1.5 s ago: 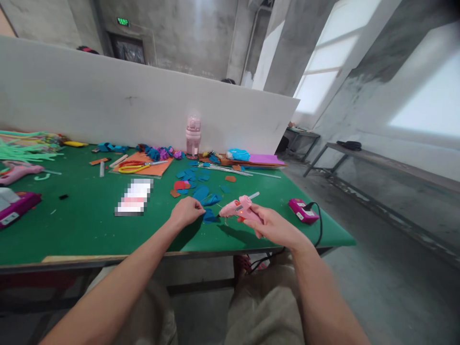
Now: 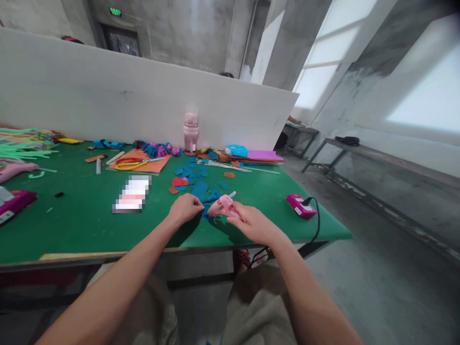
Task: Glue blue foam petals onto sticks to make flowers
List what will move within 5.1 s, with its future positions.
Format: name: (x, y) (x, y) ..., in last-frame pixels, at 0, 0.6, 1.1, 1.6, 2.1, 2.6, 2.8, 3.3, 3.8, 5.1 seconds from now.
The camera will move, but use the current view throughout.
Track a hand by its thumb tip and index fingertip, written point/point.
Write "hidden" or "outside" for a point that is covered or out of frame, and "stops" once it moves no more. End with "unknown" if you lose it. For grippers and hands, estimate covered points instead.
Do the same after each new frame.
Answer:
pink hot glue gun: (224, 204) (224, 204) (224, 205) (224, 205) (225, 205) (225, 205) (225, 205) (227, 204) (228, 204) (236, 202)
right hand: (229, 219)/(229, 216) (229, 219)/(229, 216) (229, 218)/(229, 215) (229, 218)/(229, 216) (230, 218)/(228, 212) (231, 218)/(228, 209) (231, 217)/(229, 212) (233, 217)/(232, 215) (233, 217)/(233, 215) (237, 210)/(237, 213)

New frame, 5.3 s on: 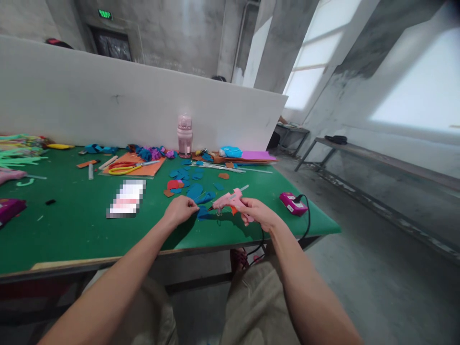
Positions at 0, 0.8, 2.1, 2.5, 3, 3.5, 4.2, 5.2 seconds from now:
pink hot glue gun: (233, 199) (251, 194) (254, 198) stops
blue foam flower on a stick: (206, 198) (206, 198) (194, 178) (202, 183) (206, 189) (206, 189) (208, 191) (203, 191)
blue foam petal: (204, 213) (204, 213) (212, 197) (217, 191) (212, 197) (211, 194) stops
left hand: (199, 207)/(196, 213) (200, 208)/(195, 214) (194, 194)/(196, 197) (208, 202)/(207, 200) (212, 208)/(209, 213) (212, 209)/(210, 209) stops
right hand: (235, 206)/(233, 207) (251, 196)/(254, 203) (218, 195)/(214, 197) (226, 187)/(223, 191) (219, 193)/(216, 195) (220, 191)/(220, 191) (219, 189)/(217, 191) (220, 187)/(219, 190)

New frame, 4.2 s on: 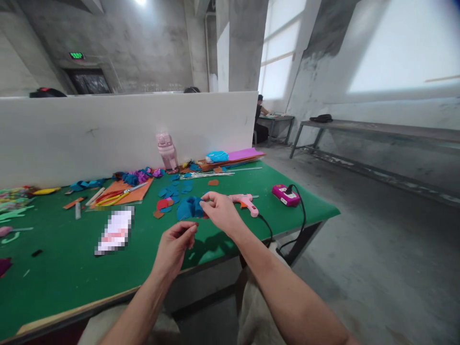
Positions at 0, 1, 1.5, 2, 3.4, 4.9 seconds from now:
blue foam flower on a stick: (189, 208) (185, 208) (185, 209) (183, 209) (181, 207) (176, 212)
left hand: (198, 228)/(196, 227) (196, 228)/(196, 227) (196, 228)/(197, 226) (195, 227)/(195, 226) (189, 225)/(190, 226) (179, 222)/(184, 217)
right hand: (201, 203)/(200, 205) (199, 202)/(199, 204) (198, 203)/(199, 204) (194, 204)/(194, 206) (185, 216)/(179, 219) (175, 226)/(173, 223)

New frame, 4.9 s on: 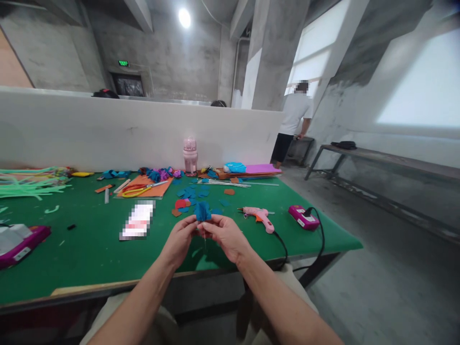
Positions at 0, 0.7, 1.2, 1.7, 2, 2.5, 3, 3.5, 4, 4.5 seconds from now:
right hand: (202, 225)/(199, 221) (202, 225)/(203, 219) (204, 225)/(206, 219) (203, 225)/(206, 216) (203, 224)/(207, 215) (201, 224)/(208, 217) (200, 225)/(206, 217) (215, 217)/(213, 209) (203, 225)/(203, 216) (207, 223)/(206, 218)

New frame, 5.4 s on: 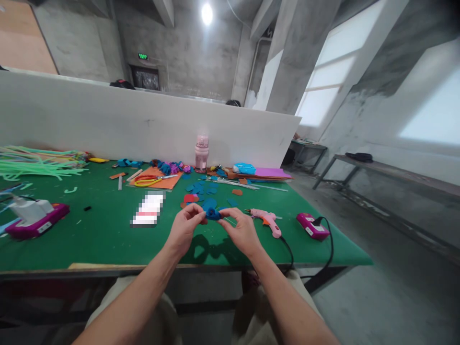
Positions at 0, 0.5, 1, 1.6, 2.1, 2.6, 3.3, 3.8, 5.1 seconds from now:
blue foam flower on a stick: (211, 212) (210, 214) (210, 214) (210, 216) (217, 206) (216, 204) (221, 206) (216, 204) (213, 205)
left hand: (207, 213)/(202, 215) (206, 211)/(204, 214) (205, 210)/(202, 208) (207, 213)/(203, 210) (218, 221)/(215, 216) (217, 218)/(217, 218) (222, 223)/(222, 224) (219, 219)/(217, 219) (215, 216)/(212, 215)
right hand: (219, 220)/(217, 216) (218, 222)/(215, 217) (219, 221)/(216, 217) (219, 223)/(214, 218) (218, 215)/(218, 210) (216, 214)/(216, 210) (221, 212)/(225, 200) (217, 218)/(217, 212) (216, 219)/(215, 218)

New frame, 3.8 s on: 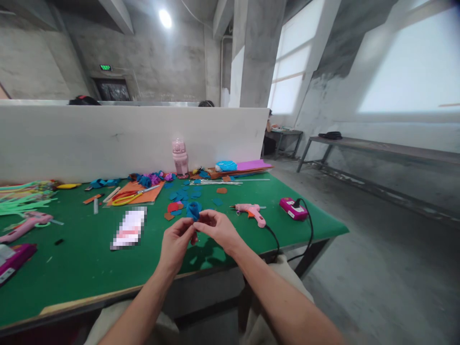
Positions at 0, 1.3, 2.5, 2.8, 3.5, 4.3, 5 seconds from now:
pink hot glue gun: (252, 210) (252, 210) (252, 210) (252, 210) (250, 209) (225, 197) (220, 202)
blue foam flower on a stick: (193, 210) (190, 212) (190, 211) (184, 209) (189, 212) (185, 211) (184, 211)
left hand: (198, 224)/(197, 225) (193, 222)/(192, 222) (192, 222)/(190, 220) stops
right hand: (194, 225)/(196, 218) (195, 225)/(195, 224) (193, 225)/(194, 226) (217, 207)/(216, 207) (255, 217)/(258, 219) (227, 209)/(227, 206) (223, 213)/(218, 201)

